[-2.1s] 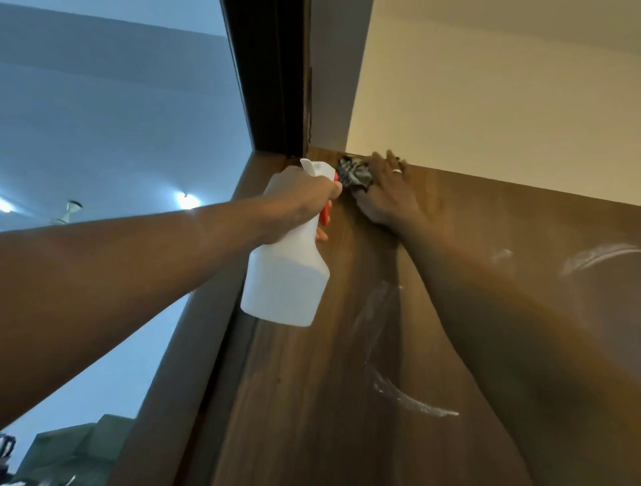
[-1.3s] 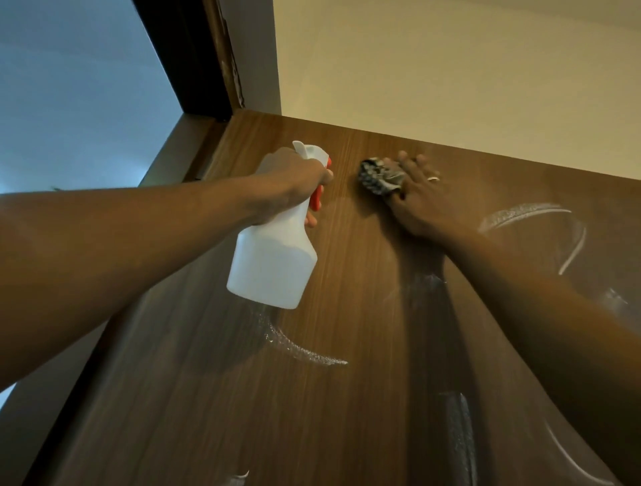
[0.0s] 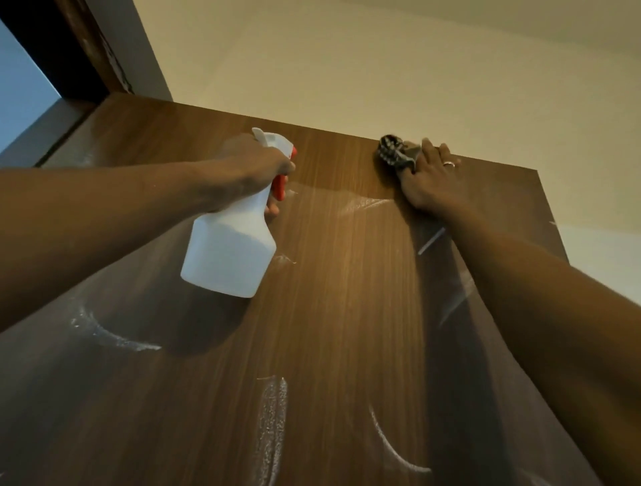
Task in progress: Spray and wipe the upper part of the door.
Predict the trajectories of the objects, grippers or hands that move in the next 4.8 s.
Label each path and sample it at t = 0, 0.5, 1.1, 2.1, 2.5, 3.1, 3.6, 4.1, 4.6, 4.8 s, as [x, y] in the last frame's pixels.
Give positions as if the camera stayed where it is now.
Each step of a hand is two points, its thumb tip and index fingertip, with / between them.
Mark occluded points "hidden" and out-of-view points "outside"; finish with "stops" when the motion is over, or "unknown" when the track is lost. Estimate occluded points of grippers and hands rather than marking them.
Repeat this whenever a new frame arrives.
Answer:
white spray bottle with red nozzle: [236, 228] [270, 223] [311, 221] [352, 299] [321, 322] [272, 322] [201, 315] [102, 292] [20, 299] [2, 295]
green checked cloth: [403, 153] [436, 177] [503, 181] [524, 267] [454, 241] [421, 247] [355, 211] [301, 186] [271, 176] [211, 213]
left hand: [293, 165]/[279, 169] [330, 158]/[314, 165] [377, 154]/[361, 172] [416, 219]/[402, 239] [385, 232]/[372, 253] [337, 230]/[328, 250] [274, 221]/[263, 241] [177, 199]/[173, 218] [102, 206]/[102, 218] [83, 200]/[84, 220]
right hand: [403, 165]/[414, 144] [442, 187]/[448, 162] [506, 192]/[518, 173] [527, 284]/[521, 242] [455, 257]/[458, 215] [426, 262]/[425, 221] [357, 228]/[361, 189] [299, 203]/[311, 169] [262, 194]/[282, 164] [210, 231]/[219, 190]

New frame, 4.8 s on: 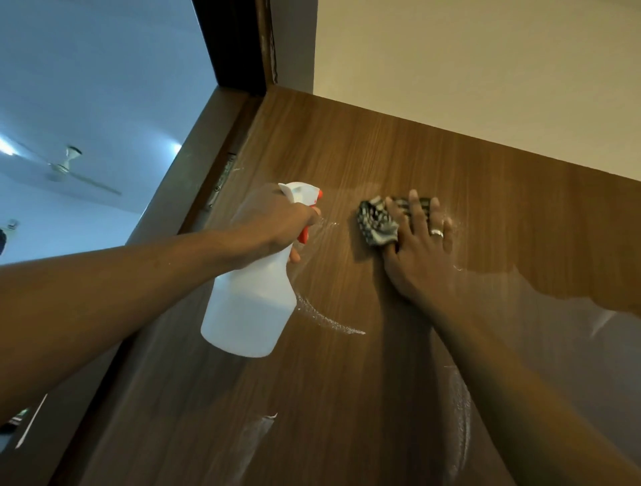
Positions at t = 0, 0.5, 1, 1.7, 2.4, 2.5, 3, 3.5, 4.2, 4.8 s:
white spray bottle with red nozzle: [256, 283] [206, 280] [128, 266] [89, 289] [97, 314] [104, 316] [149, 338] [207, 349] [303, 382] [370, 386]
green checked cloth: [386, 218] [330, 195] [275, 165] [208, 210] [250, 280] [302, 256] [344, 269] [367, 293] [454, 265] [492, 276]
left hand: [314, 209]/[304, 224] [268, 202]/[258, 215] [191, 195]/[179, 212] [157, 210]/[143, 234] [172, 227]/[167, 245] [179, 229]/[169, 250] [226, 249]/[225, 249] [278, 259]/[270, 267] [367, 291]/[350, 297] [431, 298]/[417, 306]
right hand: [385, 235]/[393, 198] [329, 213]/[335, 178] [269, 183]/[284, 151] [199, 231]/[207, 194] [252, 301]/[257, 254] [296, 275]/[312, 234] [340, 289]/[355, 249] [368, 311]/[380, 268] [446, 287]/[465, 249] [486, 299]/[504, 259]

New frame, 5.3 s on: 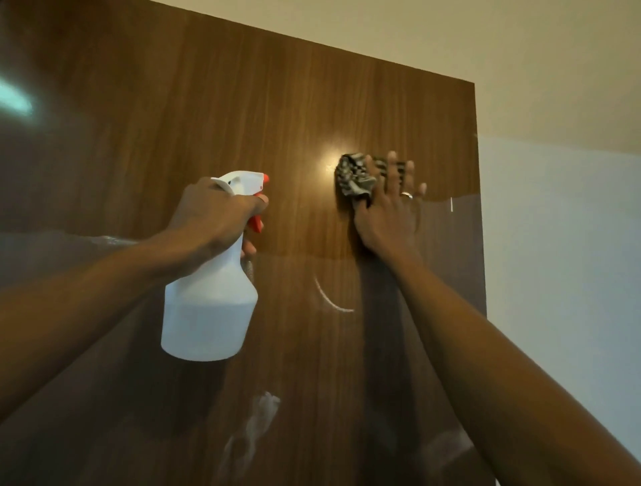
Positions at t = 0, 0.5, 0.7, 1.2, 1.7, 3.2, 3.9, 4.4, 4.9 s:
white spray bottle with red nozzle: [214, 281] [286, 311] [301, 322] [311, 422] [299, 445] [109, 455] outside outside outside
green checked cloth: [362, 174] [447, 176] [416, 246] [424, 312] [441, 321] [325, 337] [260, 273] [186, 276] [90, 297]
left hand: [261, 194]/[255, 211] [328, 224]/[317, 235] [340, 235]/[331, 250] [350, 307]/[337, 319] [338, 322]/[330, 333] [179, 317]/[176, 322] [21, 326]/[27, 349] outside outside
right hand: [358, 197]/[370, 159] [439, 193]/[458, 166] [420, 260]/[423, 223] [426, 325]/[436, 285] [447, 335]/[455, 306] [339, 363]/[338, 317] [265, 305]/[271, 254] [198, 301]/[200, 254] [111, 322]/[101, 272]

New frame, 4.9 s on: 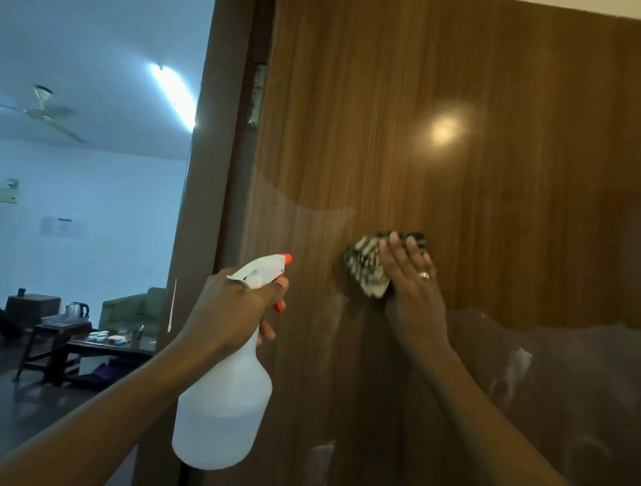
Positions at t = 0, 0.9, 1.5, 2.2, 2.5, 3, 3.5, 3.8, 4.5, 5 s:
white spray bottle with red nozzle: [228, 375] [152, 391] [158, 447] [219, 482] outside outside outside [463, 482] outside outside
green checked cloth: [377, 261] [251, 286] [252, 315] [333, 376] [383, 294] [477, 321] [537, 352] [517, 367] outside outside
left hand: [281, 273]/[280, 282] [209, 296]/[212, 305] [215, 347]/[222, 333] [272, 371]/[274, 356] [304, 371]/[301, 358] [384, 388]/[373, 377] [457, 391]/[444, 379] [495, 383]/[482, 372] [616, 411]/[593, 403] outside
right hand: [395, 282]/[386, 242] [249, 322]/[225, 290] [262, 335]/[251, 303] [350, 392]/[338, 358] [396, 322]/[392, 281] [491, 348]/[487, 304] [550, 377]/[552, 333] [531, 392]/[528, 349] outside outside

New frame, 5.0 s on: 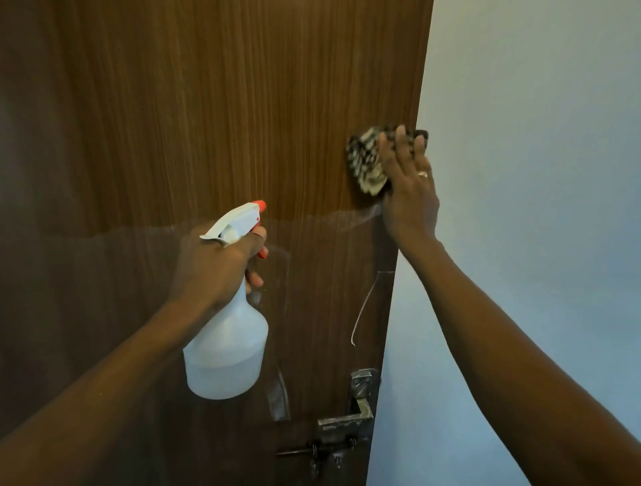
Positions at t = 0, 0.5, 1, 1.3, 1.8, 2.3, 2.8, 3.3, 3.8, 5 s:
white spray bottle with red nozzle: [229, 319] [252, 385] [237, 434] [229, 432] [231, 436] [157, 456] [60, 453] outside outside outside
green checked cloth: [378, 158] [370, 257] [367, 271] [380, 190] [337, 251] [261, 245] [209, 239] [160, 249] [109, 241] outside
left hand: [259, 226]/[258, 229] [279, 292]/[279, 297] [268, 340]/[263, 334] [253, 333]/[249, 326] [253, 337]/[245, 337] [177, 347]/[174, 342] [84, 335]/[93, 335] outside/[14, 331] outside outside
right hand: [381, 173]/[388, 136] [374, 273]/[377, 239] [370, 286]/[374, 253] [387, 210]/[385, 172] [346, 264]/[343, 232] [271, 261]/[265, 225] [228, 251]/[209, 216] [185, 264]/[164, 227] [130, 261]/[111, 218] [19, 288]/outside

